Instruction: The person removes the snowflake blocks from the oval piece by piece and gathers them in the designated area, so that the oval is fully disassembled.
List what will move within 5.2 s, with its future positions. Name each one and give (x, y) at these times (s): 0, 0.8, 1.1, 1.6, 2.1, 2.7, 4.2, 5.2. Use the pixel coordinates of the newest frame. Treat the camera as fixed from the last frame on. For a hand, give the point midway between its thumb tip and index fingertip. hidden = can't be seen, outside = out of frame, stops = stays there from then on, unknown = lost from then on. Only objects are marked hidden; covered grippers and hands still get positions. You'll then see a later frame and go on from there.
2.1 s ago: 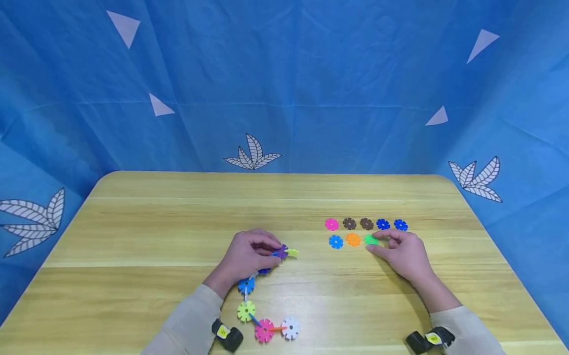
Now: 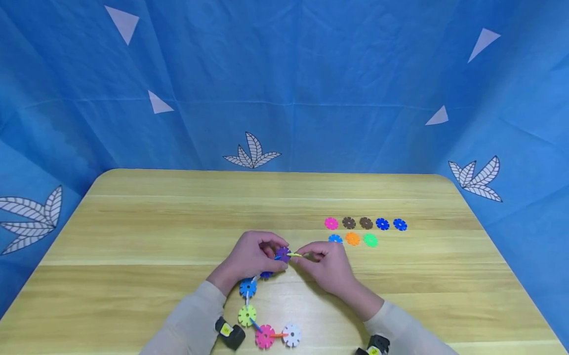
yellow-green snowflake block: (295, 255) (301, 251) (310, 252) (343, 252) (377, 246) (388, 241) stops
purple snowflake block: (283, 254) (279, 252) (280, 253) (280, 252) (280, 252) (280, 252) (294, 250) (295, 255)
dark blue snowflake block: (266, 273) (263, 273) (264, 273) (263, 273) (264, 273) (264, 272) (273, 264) hidden
light blue snowflake block: (247, 288) (245, 289) (246, 289) (246, 288) (247, 289) (246, 288) (255, 275) (255, 276)
right hand: (295, 257) (301, 254) (311, 255) (343, 256) (376, 249) (389, 241) (372, 245) (303, 257)

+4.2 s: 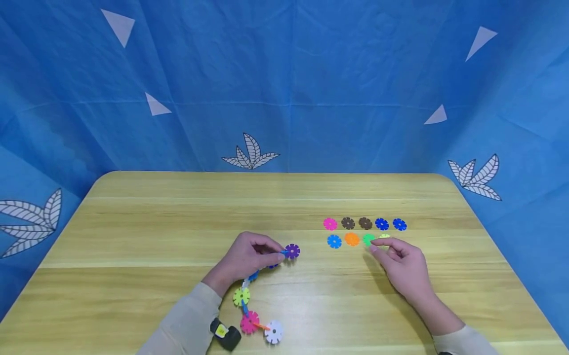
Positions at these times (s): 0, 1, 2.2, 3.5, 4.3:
purple snowflake block: (293, 251) (294, 256) (295, 260) (304, 260) (336, 257)
right hand: (371, 245) (302, 258) (293, 261) (301, 263) (335, 259)

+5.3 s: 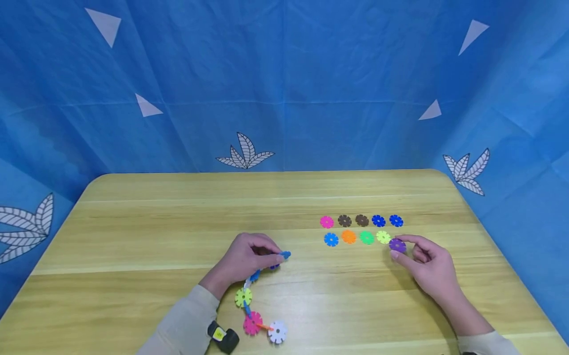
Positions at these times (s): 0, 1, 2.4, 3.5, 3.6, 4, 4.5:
multicolored snowflake block chain: (244, 298) (246, 297) (249, 293) (246, 287) stops
purple snowflake block: (397, 246) (402, 235) stops
light blue snowflake block: (285, 254) (283, 253) (292, 256) (295, 260) stops
dark blue snowflake block: (275, 265) (272, 260) (280, 260) (284, 261) stops
light blue snowflake block: (254, 276) hidden hidden (261, 258) stops
right hand: (394, 245) (401, 232) (379, 245) (295, 264) stops

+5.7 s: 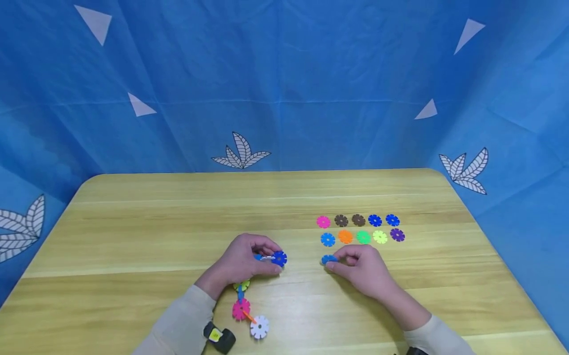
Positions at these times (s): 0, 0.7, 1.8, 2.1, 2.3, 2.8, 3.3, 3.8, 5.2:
dark blue snowflake block: (279, 258) (279, 260) (283, 260) (282, 261) (284, 264) (284, 266) (290, 268) (315, 268) (349, 257)
white snowflake block: (268, 257) (268, 258) (272, 257) (271, 258) (272, 260) (273, 262) (272, 261) (275, 257) (281, 255)
light blue snowflake block: (258, 257) (258, 259) (259, 256) (259, 257) (260, 258) (260, 260) (258, 258) (263, 260) (269, 254)
right hand: (328, 265) (332, 258) (306, 265) (289, 265) (285, 265) (282, 269) (288, 270) (314, 269) (347, 256)

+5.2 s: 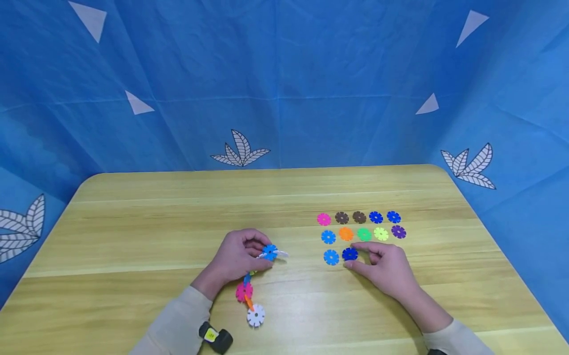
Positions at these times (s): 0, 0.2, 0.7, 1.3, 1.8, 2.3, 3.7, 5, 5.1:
white snowflake block: (281, 253) (282, 252) (283, 250) (286, 255) (287, 260) (288, 260) (316, 263) (370, 253) (370, 254)
right hand: (349, 253) (349, 255) (350, 255) (323, 269) (294, 264) (285, 264) (316, 267) (368, 255) (369, 255)

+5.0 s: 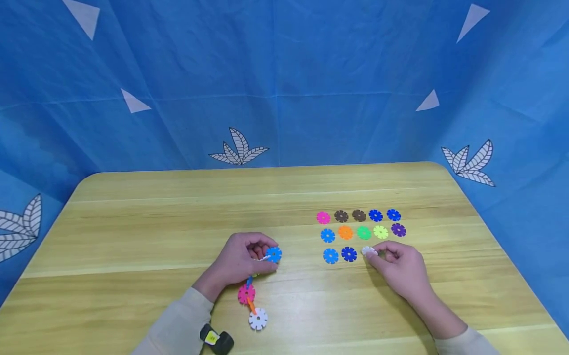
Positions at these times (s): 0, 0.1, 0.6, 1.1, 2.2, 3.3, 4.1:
light blue snowflake block: (274, 254) (274, 254) (276, 249) (279, 247) (283, 258) (284, 264) (283, 266)
right hand: (368, 253) (368, 253) (370, 251) (368, 250) (289, 261) (278, 267) (281, 268)

